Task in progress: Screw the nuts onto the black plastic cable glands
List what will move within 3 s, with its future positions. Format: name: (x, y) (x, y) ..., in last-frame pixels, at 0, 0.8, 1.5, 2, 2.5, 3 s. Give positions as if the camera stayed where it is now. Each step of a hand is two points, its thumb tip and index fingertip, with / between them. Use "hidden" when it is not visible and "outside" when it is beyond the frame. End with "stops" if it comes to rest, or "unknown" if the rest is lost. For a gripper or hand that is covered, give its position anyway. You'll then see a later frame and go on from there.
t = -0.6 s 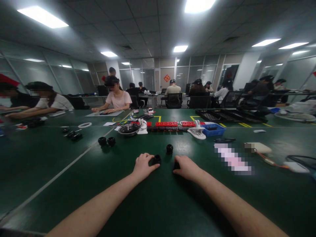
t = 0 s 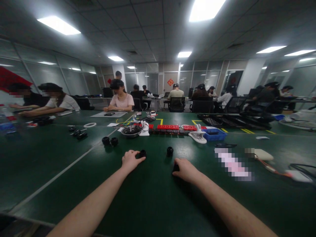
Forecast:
black plastic cable gland: (142, 155) (116, 150) (102, 150) (98, 148) stops
left hand: (145, 157)/(139, 153) (120, 150)/(112, 151) (107, 150)/(98, 151) (103, 148)/(93, 150) (103, 148)/(93, 150) (100, 145)/(87, 148)

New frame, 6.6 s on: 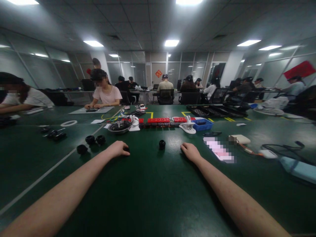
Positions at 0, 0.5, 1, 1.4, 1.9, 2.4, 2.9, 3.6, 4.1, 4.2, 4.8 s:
black plastic nut: (126, 149) (113, 149) (96, 148) (84, 137) (77, 142) (80, 147) stops
left hand: (129, 154)/(129, 148) (116, 153)/(116, 149) (99, 155)/(97, 150) (88, 142)/(91, 135) (85, 142)/(76, 139) (88, 147)/(79, 145) (88, 145)/(70, 141) (130, 149)/(121, 135) (163, 146)/(153, 132) (167, 148)/(157, 134) (166, 148)/(167, 139)

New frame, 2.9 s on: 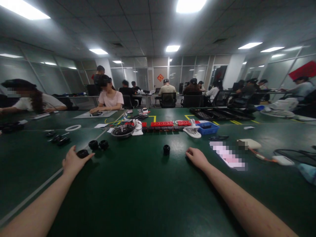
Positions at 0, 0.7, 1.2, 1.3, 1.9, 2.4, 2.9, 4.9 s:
black plastic cable gland: (166, 149) (166, 149) (166, 149) (166, 149) (169, 149) (172, 157) (176, 175) (182, 199)
left hand: (91, 151)/(74, 147) (133, 154)/(124, 140) (167, 151)/(157, 136) (172, 153)/(161, 139) (171, 154)/(171, 143) (174, 164)/(176, 152) (177, 184)/(180, 167) (184, 207)/(188, 193)

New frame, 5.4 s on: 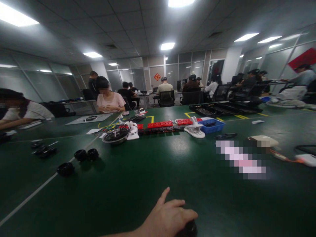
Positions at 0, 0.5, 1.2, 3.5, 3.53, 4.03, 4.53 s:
black plastic cable gland: (189, 229) (182, 221) (172, 210) (175, 203) (174, 204) (176, 209) (174, 206)

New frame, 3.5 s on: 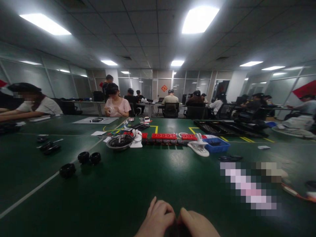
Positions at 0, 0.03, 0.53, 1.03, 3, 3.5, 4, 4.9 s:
black plastic cable gland: (176, 228) (176, 229) (178, 236) (177, 233) (183, 236) (182, 234) (181, 234) (177, 235)
left hand: outside/(176, 229) outside/(176, 229) outside/(176, 231) outside/(180, 232) (185, 233)/(133, 151) (193, 170)/(169, 185) unknown

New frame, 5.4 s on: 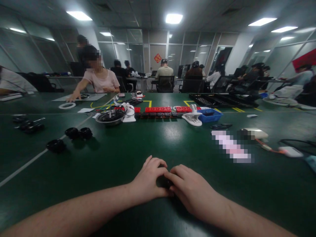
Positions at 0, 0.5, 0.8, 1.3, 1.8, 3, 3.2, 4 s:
black plastic cable gland: (165, 181) (162, 178) (162, 175) (166, 172) (166, 171) (167, 173) stops
left hand: (171, 195)/(170, 179) (167, 189)/(168, 174) (166, 183)/(166, 172) (166, 181)/(163, 171) (168, 182)/(162, 170) (164, 183)/(164, 173) stops
right hand: (174, 188)/(164, 180) (170, 193)/(160, 181) (170, 194)/(162, 182) (172, 187)/(166, 184) (172, 179)/(173, 175) (166, 180)/(163, 164) (166, 180)/(164, 168) (167, 182)/(165, 171)

